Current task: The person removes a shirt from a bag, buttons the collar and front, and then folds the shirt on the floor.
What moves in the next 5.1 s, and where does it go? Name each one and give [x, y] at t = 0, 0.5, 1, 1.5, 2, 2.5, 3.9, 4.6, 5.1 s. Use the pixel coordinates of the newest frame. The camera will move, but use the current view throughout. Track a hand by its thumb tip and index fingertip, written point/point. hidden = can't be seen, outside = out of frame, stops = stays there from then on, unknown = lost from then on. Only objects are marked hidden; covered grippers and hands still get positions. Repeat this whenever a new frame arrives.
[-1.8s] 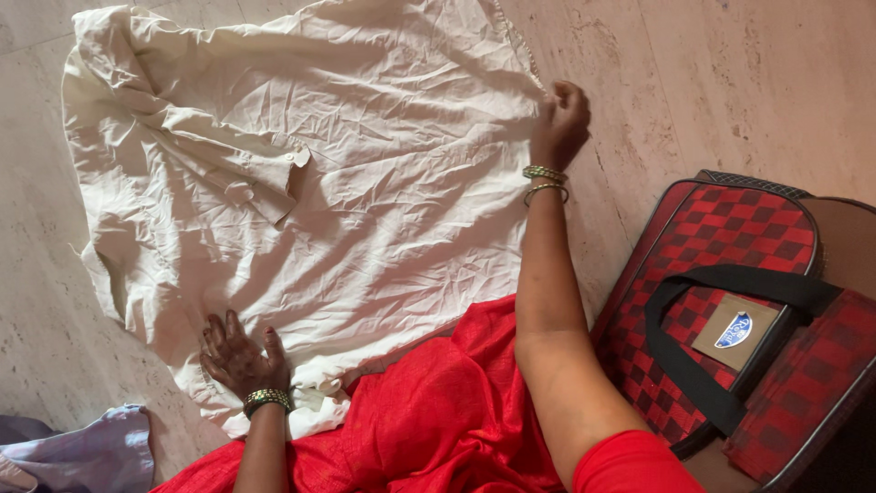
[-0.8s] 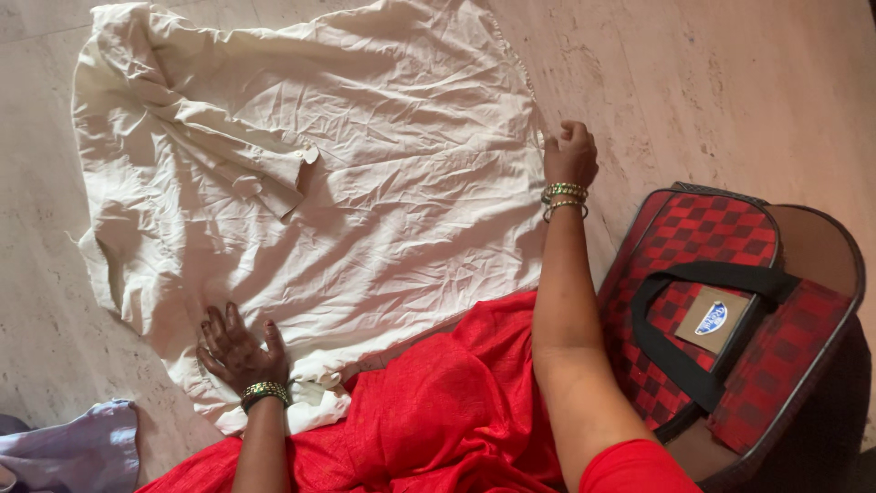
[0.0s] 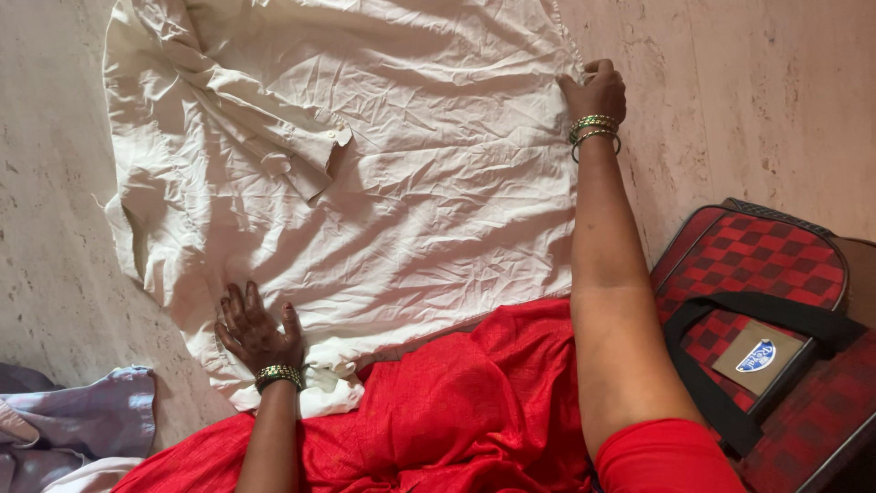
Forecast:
cream long-sleeved shirt: [353, 167] [354, 167] [355, 162] [349, 166] [344, 165] [354, 174] [340, 180] [348, 174] [354, 168]
left hand: [289, 307]/[251, 286] [289, 308]/[251, 287] [291, 304]/[253, 282] [289, 302]/[251, 280] [293, 301]/[253, 279] [297, 302]/[254, 281] [269, 220]/[218, 189] [326, 291]/[288, 253] [323, 291]/[294, 257]
right hand: [565, 80]/[587, 71] [569, 85]/[583, 75] [478, 111]/[506, 68] [475, 184]/[499, 134] [541, 154]/[586, 120] [462, 166]/[473, 134] [465, 166]/[500, 129] [459, 151]/[496, 115] [265, 233]/[263, 187]

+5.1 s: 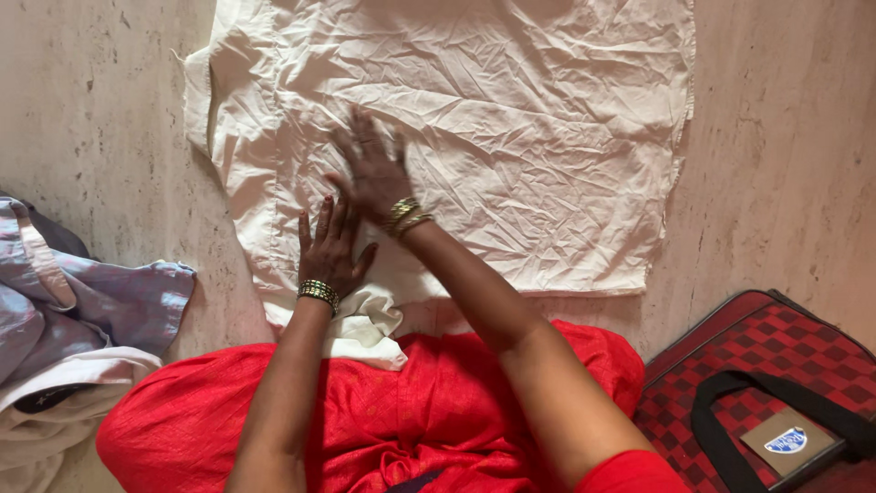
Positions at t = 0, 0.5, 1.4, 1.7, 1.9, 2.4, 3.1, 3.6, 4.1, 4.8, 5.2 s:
cream long-sleeved shirt: [449, 134] [444, 134] [442, 135] [435, 139] [432, 137] [434, 143] [440, 143] [430, 152] [436, 142] stops
right hand: [337, 168]/[350, 120] [350, 162]/[362, 111] [373, 179]/[395, 127] [577, 156]/[614, 130] [596, 140]/[644, 120] [417, 170]/[446, 121] [359, 175]/[384, 123] [608, 139]/[651, 125] [397, 229]/[417, 177] [560, 190]/[605, 160] [417, 223]/[439, 178]

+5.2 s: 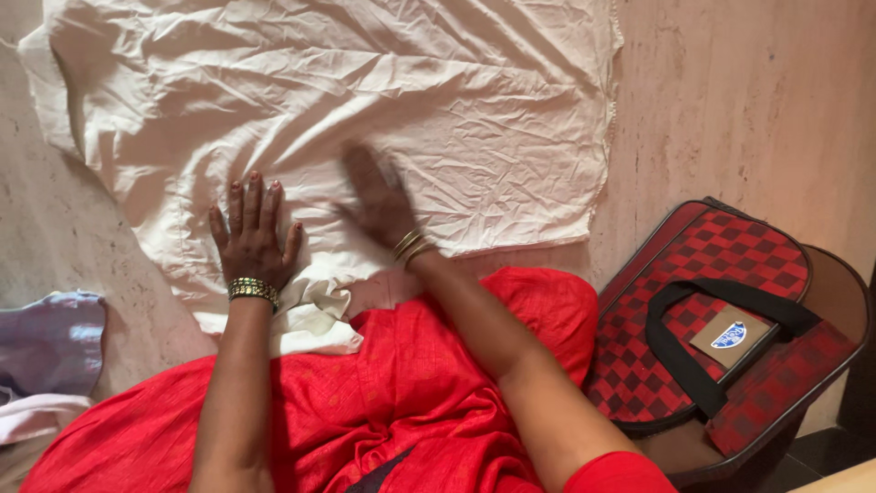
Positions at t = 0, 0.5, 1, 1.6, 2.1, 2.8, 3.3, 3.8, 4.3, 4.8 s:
cream long-sleeved shirt: [339, 112] [350, 113] [335, 112] [331, 112] [332, 117] [328, 117] [326, 118] [355, 91] [359, 120] [378, 211]
left hand: [297, 226]/[272, 185] [303, 235]/[281, 190] [310, 244]/[297, 200] [312, 241]/[296, 197] [309, 242]/[296, 199] [310, 242]/[296, 199] [308, 246]/[294, 204] [295, 268]/[257, 231] [259, 323]/[249, 308] outside
right hand: [337, 205]/[350, 152] [502, 111]/[549, 90] [345, 137]/[365, 79] [309, 152]/[328, 95] [512, 111]/[541, 85] [310, 136]/[327, 80] [624, 188]/[645, 182] [565, 208]/[584, 213] [573, 215]/[595, 204] [589, 236]/[606, 219]

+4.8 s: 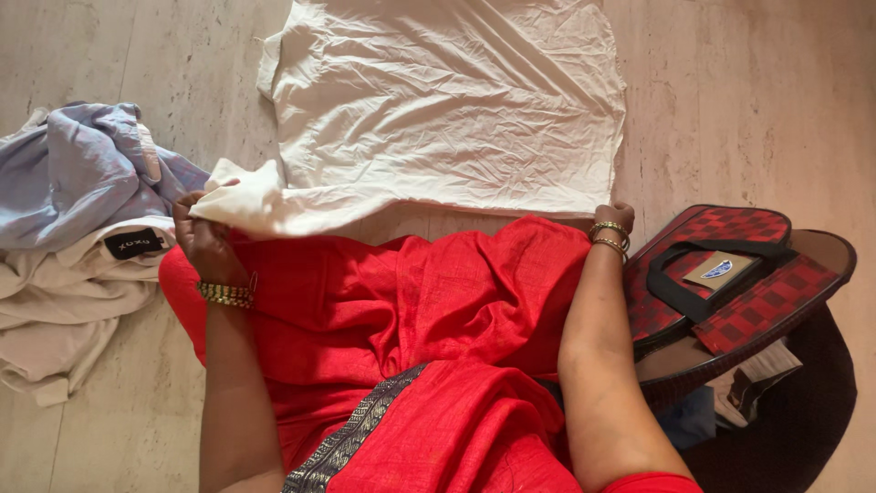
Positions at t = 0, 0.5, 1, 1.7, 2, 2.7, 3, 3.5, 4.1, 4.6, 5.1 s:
cream long-sleeved shirt: [445, 99] [447, 110] [459, 126] [452, 64] [471, 57] [450, 72] [456, 83] [455, 90] [450, 101] stops
left hand: [209, 202]/[209, 196] [266, 237]/[274, 231] [233, 221]/[241, 215] outside outside [346, 142]/[339, 123] [352, 146]/[342, 123] [349, 147]/[337, 130] [346, 153]/[332, 139] [346, 153]/[332, 138] [357, 146]/[341, 138]
right hand: [604, 208]/[620, 199] [608, 222]/[624, 213] [619, 226]/[625, 216] [625, 129]/[627, 129] [582, 117]/[592, 114] [470, 133]/[479, 115] [413, 140]/[421, 115] [618, 144]/[621, 141] [607, 154]/[608, 154] [600, 170]/[608, 168] [604, 176]/[619, 161]

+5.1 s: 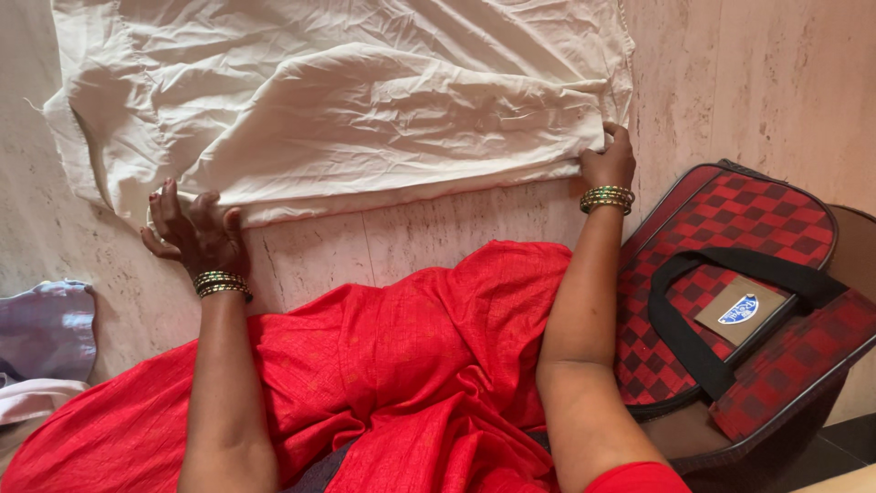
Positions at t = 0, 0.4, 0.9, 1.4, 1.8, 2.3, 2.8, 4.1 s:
cream long-sleeved shirt: [349, 96] [344, 97] [350, 100] [340, 92] [335, 102] [334, 99] [341, 97] [330, 108]
left hand: [236, 208]/[210, 192] [227, 204]/[203, 188] [238, 214]/[217, 180] [238, 214]/[219, 180] [239, 219]/[222, 185] [236, 219]/[217, 193] [240, 207]/[214, 203] [326, 204]/[305, 151]
right hand: [586, 152]/[607, 126] [566, 115]/[601, 78] [272, 178]/[261, 124] [305, 157]/[322, 96] [494, 116]/[536, 69] [383, 142]/[407, 84] [474, 97]/[519, 52] [502, 168]/[495, 142]

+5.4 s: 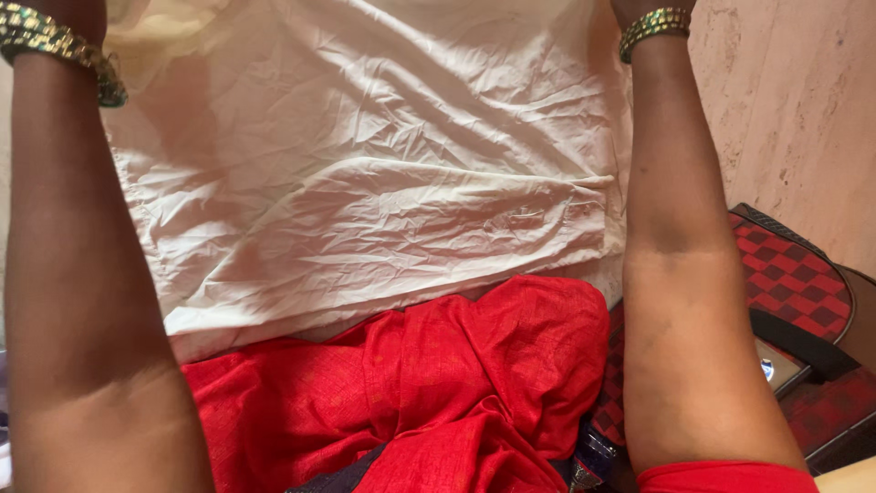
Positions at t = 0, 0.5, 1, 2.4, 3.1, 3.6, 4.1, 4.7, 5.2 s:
cream long-sleeved shirt: hidden [343, 295] [343, 312] [287, 316] [313, 329] [338, 300] [338, 272] [333, 267] [340, 280]

